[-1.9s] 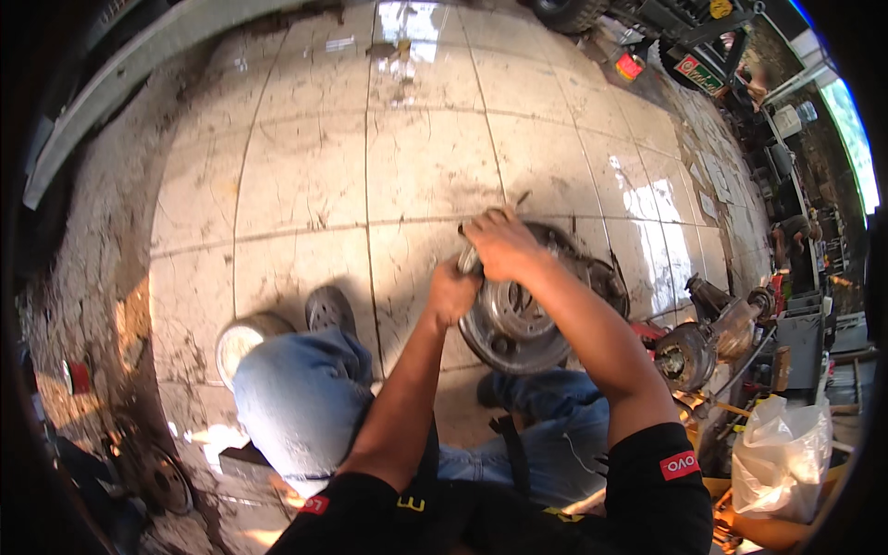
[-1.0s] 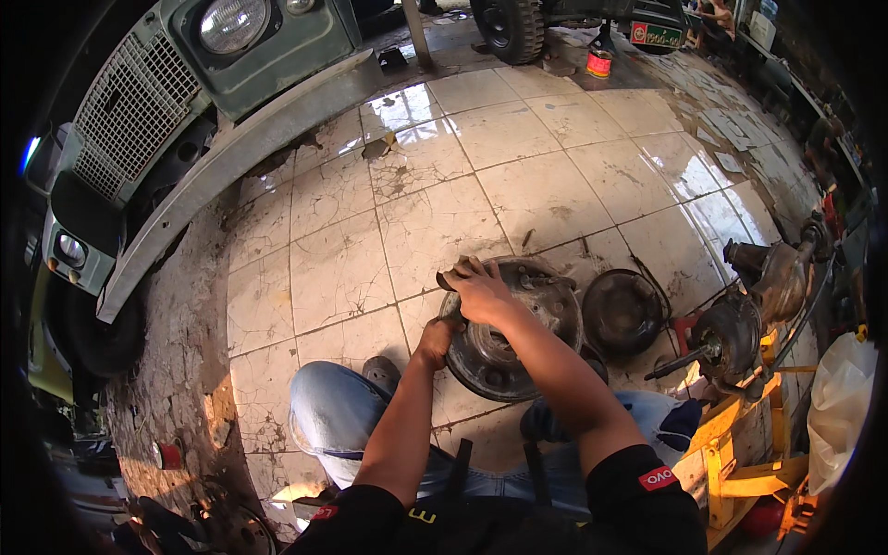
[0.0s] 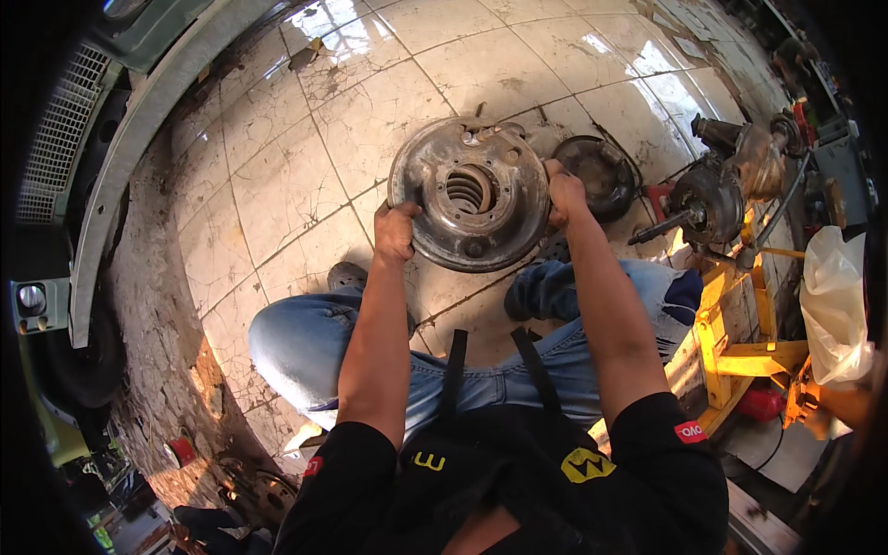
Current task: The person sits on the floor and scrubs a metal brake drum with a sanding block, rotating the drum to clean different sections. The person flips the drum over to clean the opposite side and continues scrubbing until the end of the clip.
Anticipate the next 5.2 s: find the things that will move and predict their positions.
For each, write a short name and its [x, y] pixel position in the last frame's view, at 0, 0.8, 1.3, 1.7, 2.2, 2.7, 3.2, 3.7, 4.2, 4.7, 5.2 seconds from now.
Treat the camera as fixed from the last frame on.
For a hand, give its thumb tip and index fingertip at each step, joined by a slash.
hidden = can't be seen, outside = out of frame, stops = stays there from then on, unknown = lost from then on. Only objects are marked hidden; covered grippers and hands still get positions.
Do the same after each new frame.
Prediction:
brown sanding pad: [549, 169] [480, 139] [443, 141] [416, 105] [430, 111] [403, 128] [394, 138] [388, 144] [388, 169] [409, 127] [432, 105]
left hand: [416, 206]/[416, 198] [417, 213]/[420, 201] [423, 214]/[425, 197] [425, 209]/[425, 195] [430, 212]/[429, 196] [430, 215]/[426, 194] [427, 212]/[425, 195] [426, 212]/[424, 192] [428, 209]/[426, 190] [433, 218]/[428, 195] [432, 208]/[430, 189]
right hand: [547, 176]/[549, 176] [499, 178]/[480, 142] [464, 175]/[434, 146] [449, 136]/[413, 109] [410, 133]/[420, 112] [396, 133]/[408, 126] [395, 155]/[397, 140] [387, 160]/[392, 148] [373, 158]/[399, 151] [386, 131]/[425, 142] [401, 125]/[428, 99]

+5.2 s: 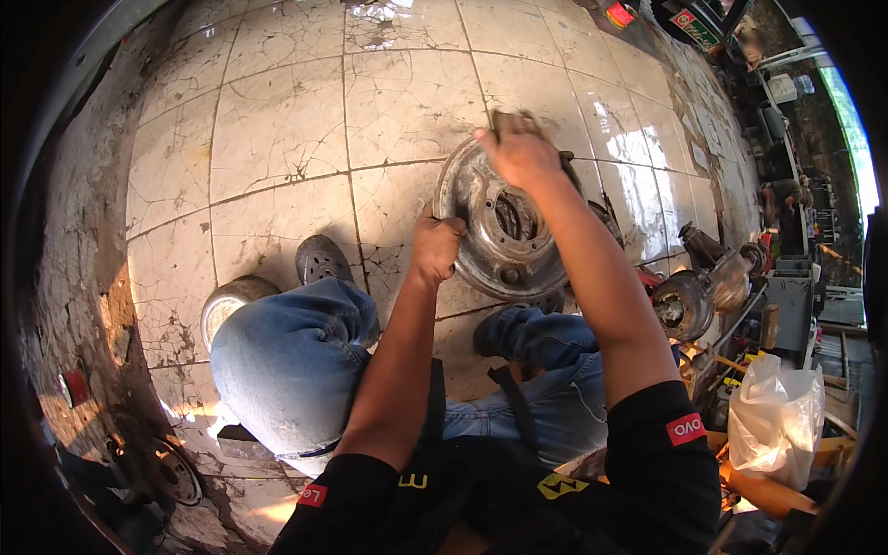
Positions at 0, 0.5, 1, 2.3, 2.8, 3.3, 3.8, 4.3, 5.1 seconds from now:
brown sanding pad: [511, 122] [480, 123] [481, 139] [495, 229] [548, 224] [543, 219] [539, 216] [536, 217] [513, 230]
left hand: [461, 225]/[462, 203] [463, 227]/[465, 201] [463, 220]/[464, 190] [457, 217]/[458, 192] [452, 209]/[449, 191] stops
right hand: [476, 126]/[504, 111] [465, 153]/[482, 123] [473, 172]/[477, 141] [495, 272]/[492, 237] [517, 270]/[533, 233] [518, 260]/[539, 226] [517, 258]/[537, 222] [507, 266]/[525, 230] [508, 271]/[515, 240]

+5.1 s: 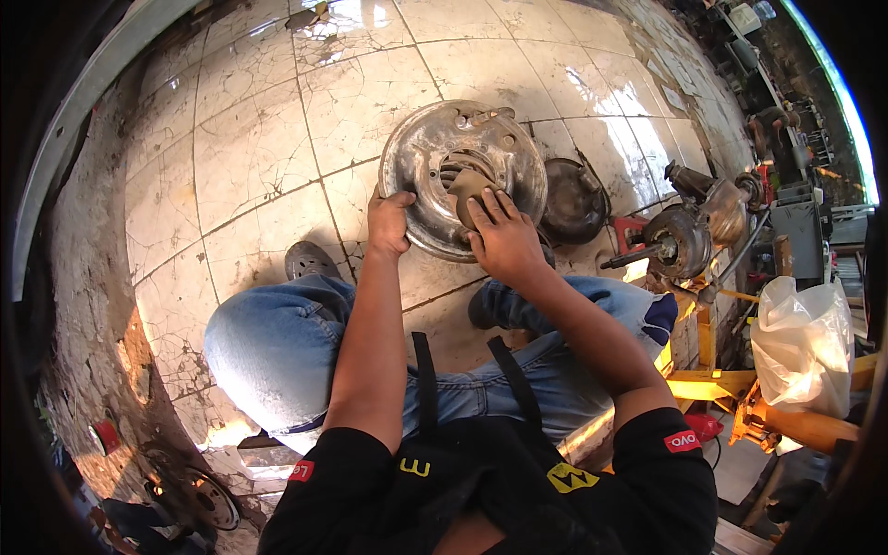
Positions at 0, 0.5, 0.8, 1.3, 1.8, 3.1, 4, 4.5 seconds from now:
round metal brake drum plate: [462, 179] [468, 179] [464, 180] [470, 173] [357, 125] [327, 128] [317, 111] [469, 116]
brown sanding pad: [472, 193] [539, 138] [564, 149] [562, 170] [585, 105] [552, 152] [559, 147] [573, 147]
left hand: [411, 193]/[409, 176] [426, 209]/[427, 197] [422, 210]/[427, 207] [415, 202]/[416, 198] [307, 146]/[311, 131] [319, 154]/[313, 125] [292, 109]/[288, 90] [394, 139]/[401, 128]
right hand: [476, 233]/[477, 202] [551, 167]/[551, 142] [575, 167]/[572, 155] [568, 168]/[559, 161] [599, 111]/[593, 98] [573, 167]/[564, 150] [580, 160]/[572, 144] [575, 124]/[549, 124]

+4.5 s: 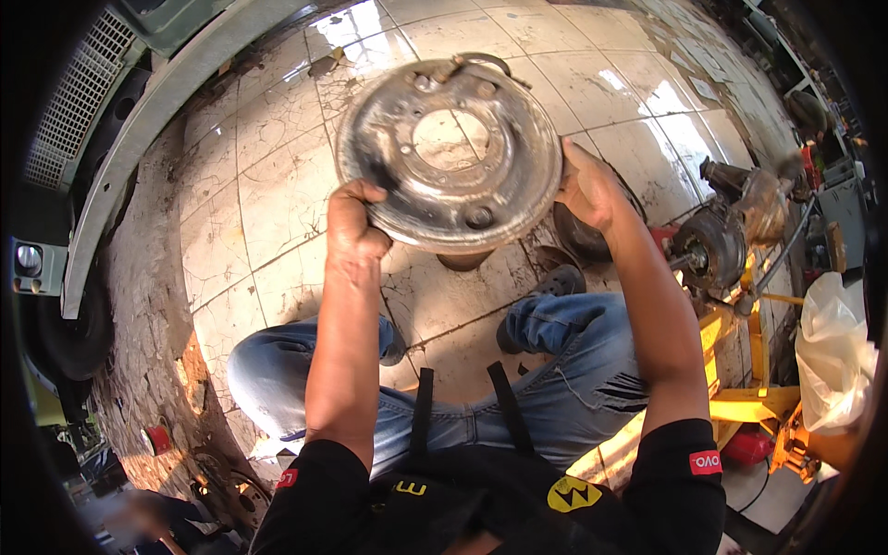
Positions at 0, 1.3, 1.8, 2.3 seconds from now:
round metal brake drum plate: [450, 153] [467, 233] [469, 233] [476, 231]
brown sanding pad: [568, 164] [558, 239] [533, 110] [475, 135]
left hand: [376, 188]/[387, 174] [408, 247]/[416, 241] [416, 235]/[418, 229] [426, 245]/[423, 237]
right hand: [564, 140]/[542, 144] [551, 234]/[545, 234] [552, 157]/[540, 123] [459, 160]/[478, 139]

